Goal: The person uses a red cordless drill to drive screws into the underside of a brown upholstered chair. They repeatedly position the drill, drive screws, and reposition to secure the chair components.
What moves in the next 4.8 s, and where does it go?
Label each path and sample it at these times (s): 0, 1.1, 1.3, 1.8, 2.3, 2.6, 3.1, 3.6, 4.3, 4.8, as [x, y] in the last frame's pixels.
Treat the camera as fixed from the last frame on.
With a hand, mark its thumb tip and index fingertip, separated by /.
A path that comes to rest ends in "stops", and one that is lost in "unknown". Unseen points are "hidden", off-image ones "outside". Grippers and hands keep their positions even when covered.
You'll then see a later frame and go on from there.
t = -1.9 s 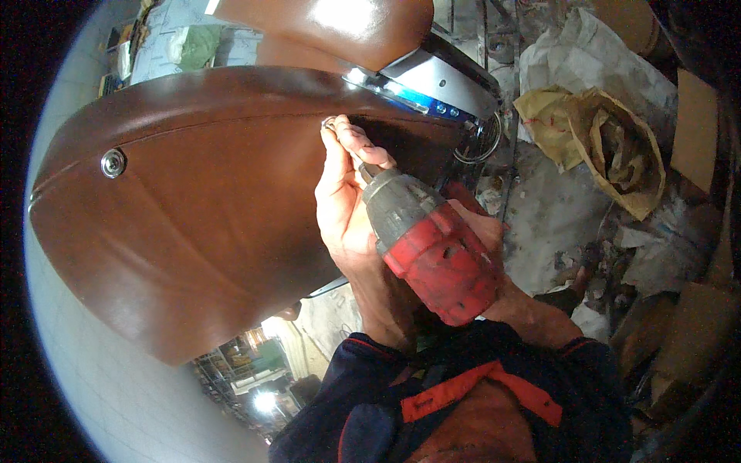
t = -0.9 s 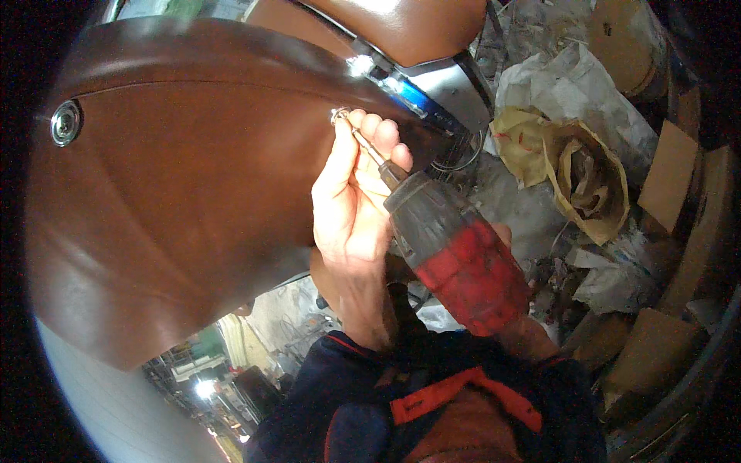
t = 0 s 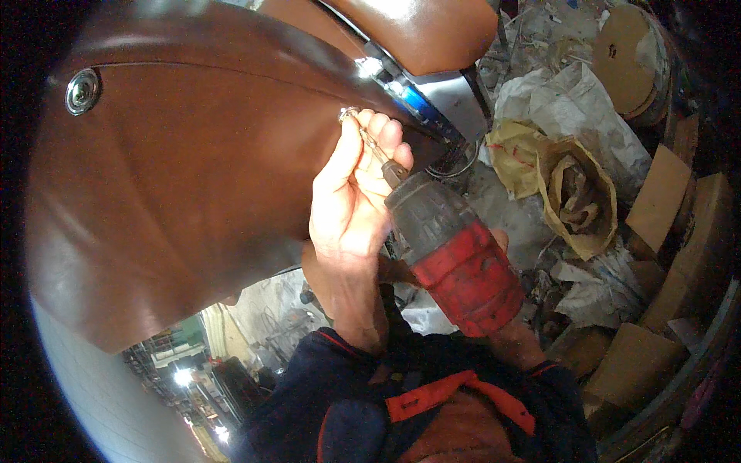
left hand: [333, 127]/[352, 116] [340, 129]/[360, 115] [338, 128]/[357, 114] [340, 127]/[360, 115] [337, 124]/[357, 112] [339, 127]/[364, 115] [345, 143]/[367, 121] [349, 142]/[368, 123] [336, 131]/[363, 119] [336, 130]/[359, 116]

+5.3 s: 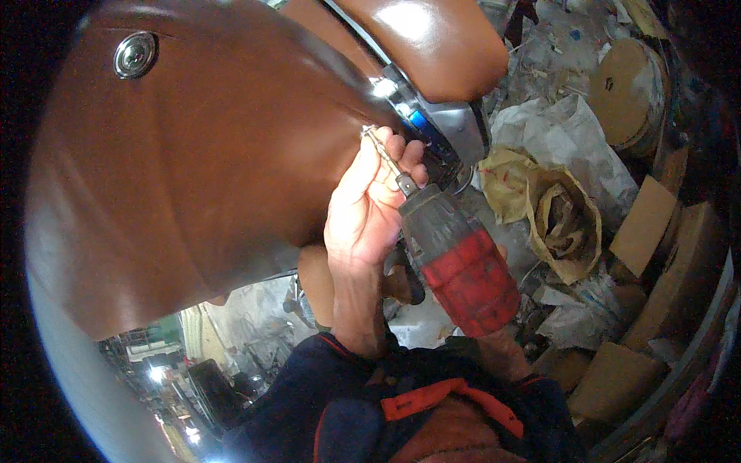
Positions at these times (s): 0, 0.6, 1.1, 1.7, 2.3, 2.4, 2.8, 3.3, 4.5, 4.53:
red cordless drill: [459, 260] [458, 258] [459, 258] [453, 250] [473, 218] [478, 210] [478, 211] [503, 196] [464, 276] [462, 278]
screw with chrome washer: [368, 131] [370, 132] [371, 136] [368, 134] [402, 134] [409, 126] [408, 127] [404, 133] hidden hidden
left hand: [355, 147]/[375, 131] [357, 147]/[381, 136] [358, 163]/[390, 140] [353, 154]/[381, 133] [396, 147]/[419, 144] [404, 142]/[424, 138] [401, 129]/[419, 122] [418, 136]/[431, 119] [361, 249]/[375, 237] [359, 251]/[372, 239]
right hand: [430, 263]/[436, 259] [430, 260]/[439, 255] [428, 257]/[437, 250] [430, 241]/[433, 222] [430, 225]/[442, 209] [434, 217]/[447, 206] [439, 219]/[452, 203] [465, 204]/[474, 191] [433, 285]/[433, 278] [430, 286]/[432, 280]

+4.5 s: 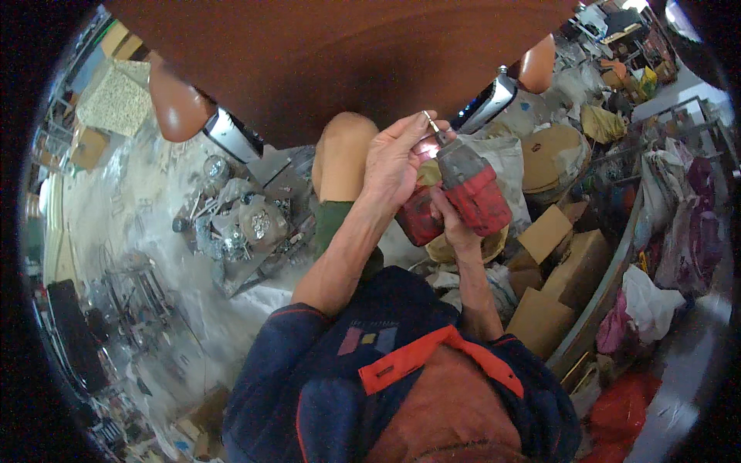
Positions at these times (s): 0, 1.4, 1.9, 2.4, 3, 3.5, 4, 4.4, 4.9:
red cordless drill: [468, 191] [444, 232] [441, 222] [450, 212] [469, 219] [456, 200] [444, 192] [399, 25] outside
screw with chrome washer: hidden hidden hidden hidden [438, 118] [431, 120] [376, 49] hidden hidden
left hand: [420, 120]/[434, 117] [265, 215]/[262, 212] [265, 216]/[258, 214] [239, 203]/[236, 196] [424, 109]/[438, 110] [418, 115]/[425, 110] [345, 52]/[374, 50] unknown
right hand: [432, 193]/[432, 189] [426, 250]/[438, 230] [424, 245]/[446, 218] [419, 219]/[439, 189] [435, 214]/[451, 189] [434, 205]/[431, 188] [467, 164]/[440, 165] [342, 97]/[363, 35] [294, 58]/[307, 26]

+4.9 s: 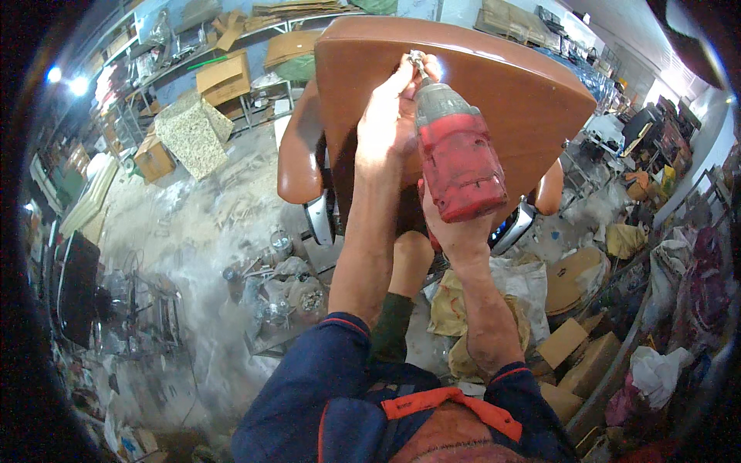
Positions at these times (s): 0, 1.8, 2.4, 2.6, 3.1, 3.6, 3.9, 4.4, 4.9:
red cordless drill: [456, 156] [470, 135] [457, 157] [459, 164] [463, 159] [458, 161] [458, 163] [468, 151] [478, 149]
screw with chrome washer: [416, 57] [433, 48] [425, 53] [427, 57] [425, 57] [425, 55] [421, 47] [429, 49] [428, 46]
left hand: [402, 60]/[418, 63] [422, 52]/[441, 49] [412, 55]/[429, 58] [415, 56]/[432, 60] [413, 56]/[436, 65] [416, 54]/[434, 54] [414, 50]/[432, 51] [415, 45]/[436, 44] [419, 43]/[439, 40]
right hand: [418, 182]/[427, 167] [430, 150]/[446, 136] [423, 167]/[432, 148] [428, 166]/[434, 154] [427, 160]/[436, 152] [426, 167]/[435, 155] [423, 167]/[430, 157] [435, 155]/[450, 148] [435, 156]/[450, 143]

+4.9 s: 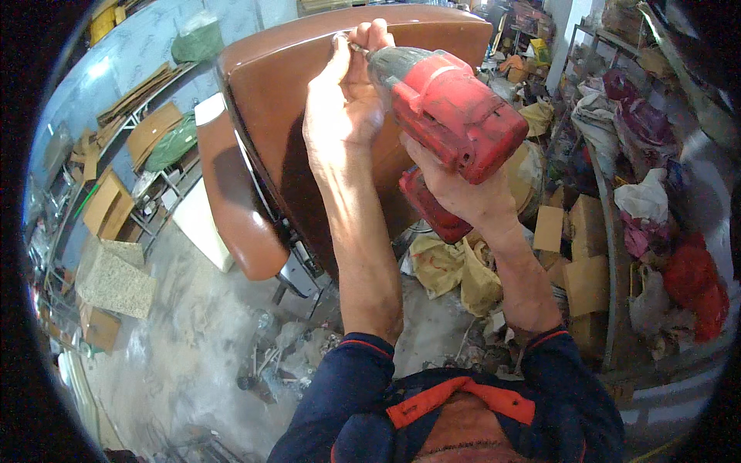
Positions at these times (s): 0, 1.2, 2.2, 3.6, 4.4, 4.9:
left hand: [334, 41]/[352, 30] [329, 42]/[350, 29] [337, 54]/[359, 32] [337, 50]/[348, 32] [335, 47]/[355, 26] [338, 56]/[357, 26]
right hand: [410, 145]/[415, 126] [413, 141]/[416, 123] [399, 138]/[411, 111] [404, 139]/[422, 113] [413, 133]/[423, 112] [403, 130]/[415, 104]

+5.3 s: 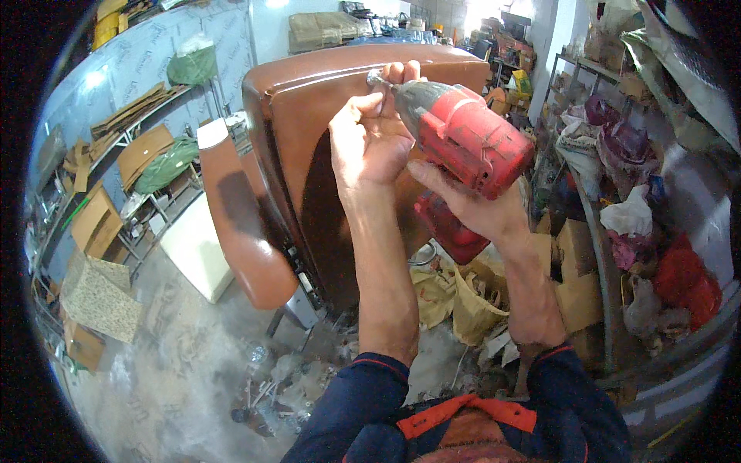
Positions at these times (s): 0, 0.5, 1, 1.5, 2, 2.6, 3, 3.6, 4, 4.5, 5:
left hand: [374, 96]/[390, 72] [368, 80]/[385, 67] [367, 81]/[384, 65] [368, 84]/[378, 65] [370, 83]/[385, 63] [377, 95]/[386, 61] [376, 95]/[390, 61] [335, 98]/[360, 59] [327, 101]/[365, 66] unknown
right hand: [419, 165]/[429, 142] [431, 162]/[440, 146] [426, 164]/[435, 145] [430, 164]/[440, 156] [427, 161]/[434, 145] [428, 163]/[435, 139] [427, 155]/[437, 133] [433, 165]/[441, 140] [436, 162]/[439, 138] [440, 172]/[436, 149] [443, 169]/[446, 144]

